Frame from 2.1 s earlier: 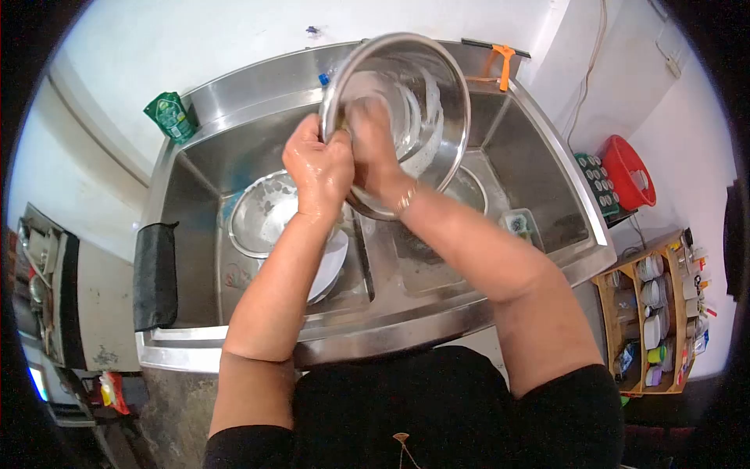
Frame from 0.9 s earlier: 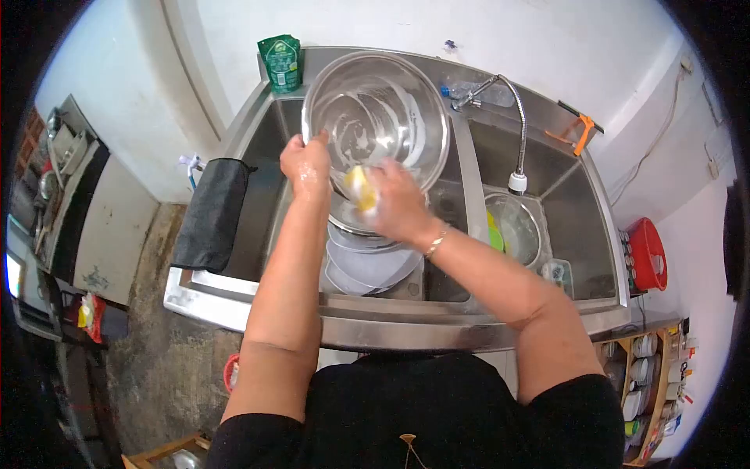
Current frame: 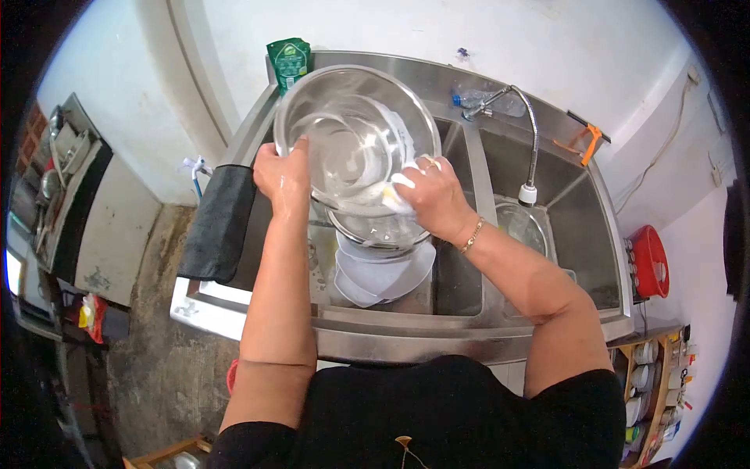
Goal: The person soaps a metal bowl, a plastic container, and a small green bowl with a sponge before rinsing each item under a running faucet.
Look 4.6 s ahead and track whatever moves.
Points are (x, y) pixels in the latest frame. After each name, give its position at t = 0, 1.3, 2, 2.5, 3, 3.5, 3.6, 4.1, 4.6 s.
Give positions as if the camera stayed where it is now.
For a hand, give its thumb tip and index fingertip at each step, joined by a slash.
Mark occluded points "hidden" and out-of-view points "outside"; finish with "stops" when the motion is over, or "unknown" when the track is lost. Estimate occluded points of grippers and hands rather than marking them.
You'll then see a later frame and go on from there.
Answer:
soapy steel mixing bowl: (357, 141) (413, 146) (394, 150) (407, 157) (409, 170) (418, 169) (426, 176) (402, 151) (397, 184)
yellow sponge: (396, 195) hidden (426, 212) (439, 149) (414, 147) (400, 133) (395, 141) (363, 189) (443, 166)
left hand: (307, 139)/(292, 147) (369, 160)/(361, 154) (339, 154)/(337, 148) (346, 167)/(346, 155) (350, 166)/(351, 149) (358, 162)/(360, 135) (365, 165)/(366, 138) (347, 151)/(343, 134) (326, 143)/(333, 150)
right hand: (411, 192)/(404, 187) (391, 217)/(389, 208) (433, 212)/(425, 209) (436, 168)/(443, 158) (428, 151)/(429, 139) (413, 137)/(417, 131) (377, 150)/(380, 141) (355, 197)/(341, 180) (457, 166)/(449, 161)

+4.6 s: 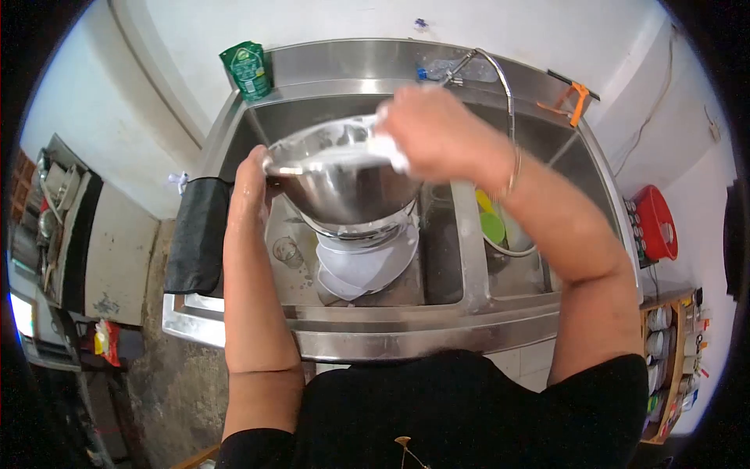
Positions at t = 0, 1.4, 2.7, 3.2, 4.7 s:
soapy steel mixing bowl: (345, 174) (331, 152) (339, 156) (304, 130) (387, 168)
yellow sponge: (387, 147) (418, 120) (388, 51) (349, 201) (591, 197)
left hand: (271, 144)/(282, 149) (257, 130)/(276, 133) (241, 143)/(256, 132) (293, 131)/(290, 124) (514, 222)/(507, 221)
right hand: (402, 145)/(393, 141) (405, 111)/(413, 103) (382, 46)/(364, 52) (355, 174)/(340, 177) (597, 188)/(588, 190)

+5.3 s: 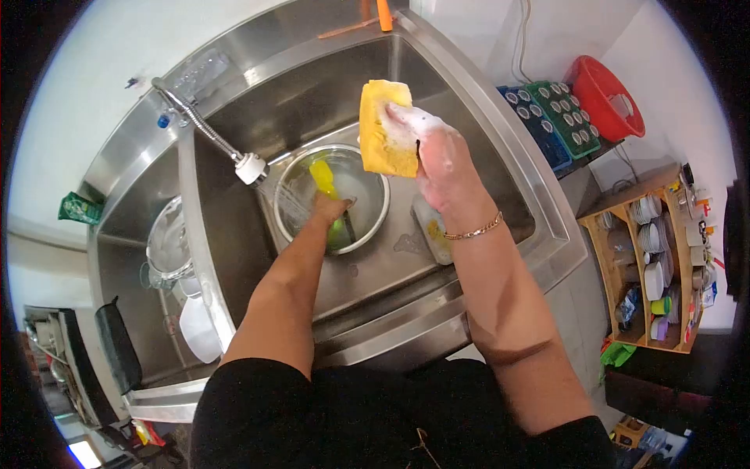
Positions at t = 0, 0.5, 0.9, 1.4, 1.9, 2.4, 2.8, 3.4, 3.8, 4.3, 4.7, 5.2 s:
yellow sponge: (388, 129) (391, 135) (373, 163) (321, 186) (376, 151) (322, 188) (322, 186) (309, 184) (350, 161) (290, 215) (316, 185) (353, 168)
black-handled knife: hidden (324, 202) (316, 210) (305, 230) (327, 206) (323, 214) (319, 212) (303, 230) (314, 224) (256, 155) (172, 215) (204, 226)
yellow dish brush: (323, 179) (334, 187) (303, 191) stops
left hand: (355, 193)/(343, 187) (338, 192)/(341, 192) (328, 211)/(323, 218) (317, 246)/(324, 227) (305, 238)/(303, 228) (314, 232)/(303, 224) (314, 231)/(304, 228) (311, 224)/(312, 224) (305, 231)/(307, 237) (254, 169)/(273, 175) (148, 191)/(157, 200) (182, 215)/(183, 215)
right hand: (396, 105)/(383, 110) (392, 113)/(385, 118) (369, 151)/(380, 138) (321, 189)/(318, 170) (374, 143)/(382, 129) (326, 198)/(331, 178) (331, 187)/(335, 171) (316, 186)/(321, 162) (344, 162)/(360, 154) (278, 215)/(273, 200) (297, 176)/(299, 167) (335, 153)/(345, 152)

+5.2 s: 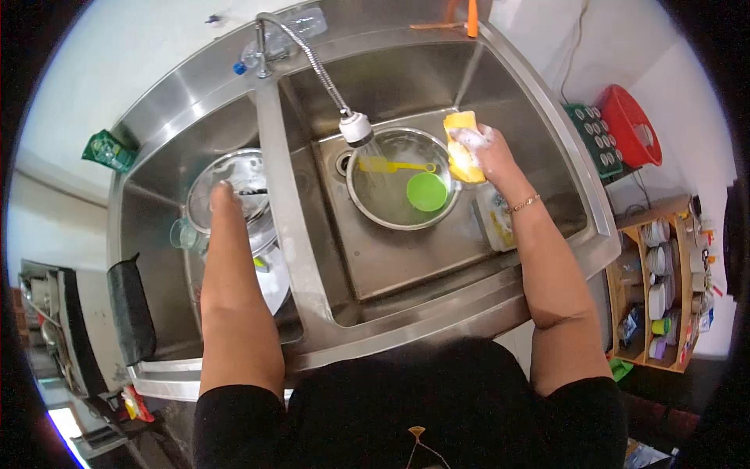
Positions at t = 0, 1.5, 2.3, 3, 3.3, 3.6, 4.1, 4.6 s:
yellow sponge: (464, 147) (458, 158) (372, 257) (377, 246) (377, 244) (387, 235) (386, 231) (388, 240)
black-handled knife: (244, 192) (229, 193) stops
yellow dish brush: (393, 166) (436, 207) (448, 174) (396, 133) (435, 141) (422, 174) (401, 226) hidden
small green bowl: (427, 191) (427, 191) (427, 191) (427, 191) (427, 191) (423, 192) (442, 179) (435, 180)
wide steel basin: (403, 178) (403, 178) (410, 187) (403, 191) (404, 192) (413, 189) stops
left hand: (226, 176)/(226, 177) (420, 226)/(415, 229) (380, 237)/(367, 231) (371, 220)/(349, 219) (368, 217)/(355, 222) (376, 218)/(371, 220) (387, 206)/(386, 213) (380, 221)/(371, 220)
right hand: (455, 129)/(455, 132) (455, 141)/(469, 151) (434, 207)/(434, 205) (382, 164)/(382, 160) (413, 162)/(414, 161) (439, 206)/(439, 204) (372, 206)/(373, 208) (455, 182)/(456, 181)

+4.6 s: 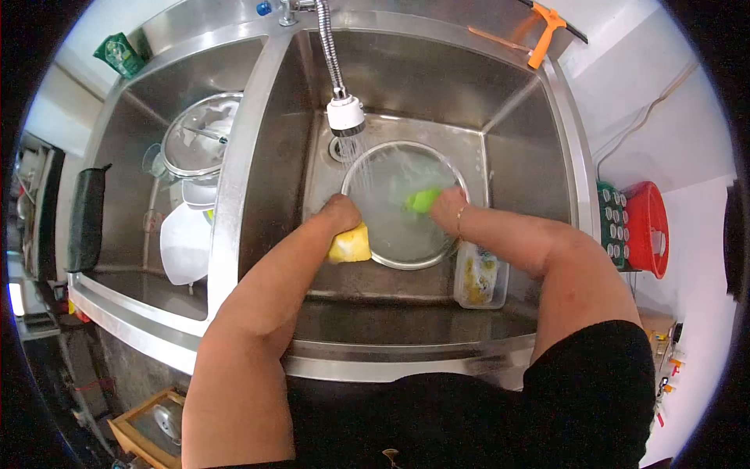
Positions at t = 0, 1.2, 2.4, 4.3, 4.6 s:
yellow dish brush: hidden (479, 192) (385, 182) (390, 134) (369, 197)
small green bowl: (424, 202) (408, 181) stops
wide steel basin: (404, 205) (409, 203) (413, 199) (403, 183) (402, 181)
left hand: (349, 222)/(341, 215) (358, 224)/(353, 223) (356, 216)/(350, 218) (359, 210)/(351, 209) (362, 213)/(358, 213)
right hand: (445, 213)/(447, 212) (448, 192)/(447, 190) (378, 158)/(376, 161) (391, 122)/(391, 120) (358, 197)/(359, 199)

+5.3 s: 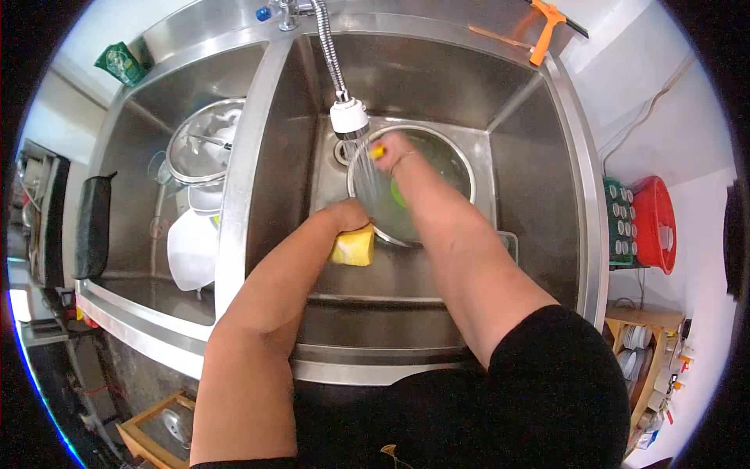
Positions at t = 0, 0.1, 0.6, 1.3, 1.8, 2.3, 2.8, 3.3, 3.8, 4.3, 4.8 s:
yellow dish brush: (377, 152) (382, 188) (488, 179) (471, 160) (440, 125) (486, 199) (391, 157) (419, 243) (464, 145) (497, 199) (391, 224)
wide steel basin: (411, 185) (410, 184) (418, 197) stops
left hand: (375, 220)/(355, 218) (376, 222)/(358, 219) (373, 214)/(364, 218) (367, 222)/(362, 220) (368, 228)/(365, 225) (378, 229)/(370, 226) (374, 218)/(370, 219) (377, 220)/(372, 215) (374, 228)/(366, 221) (378, 225)/(369, 223) (366, 210)/(358, 206)
right hand: (378, 130)/(372, 131) (360, 173)/(360, 178) (460, 196)/(461, 191) (438, 171)/(441, 171) (405, 152)/(407, 150) (449, 209)/(453, 211) (392, 134)/(385, 138) (397, 239)/(397, 237) (435, 165)/(439, 162) (454, 195)/(455, 194) (374, 207)/(376, 204)

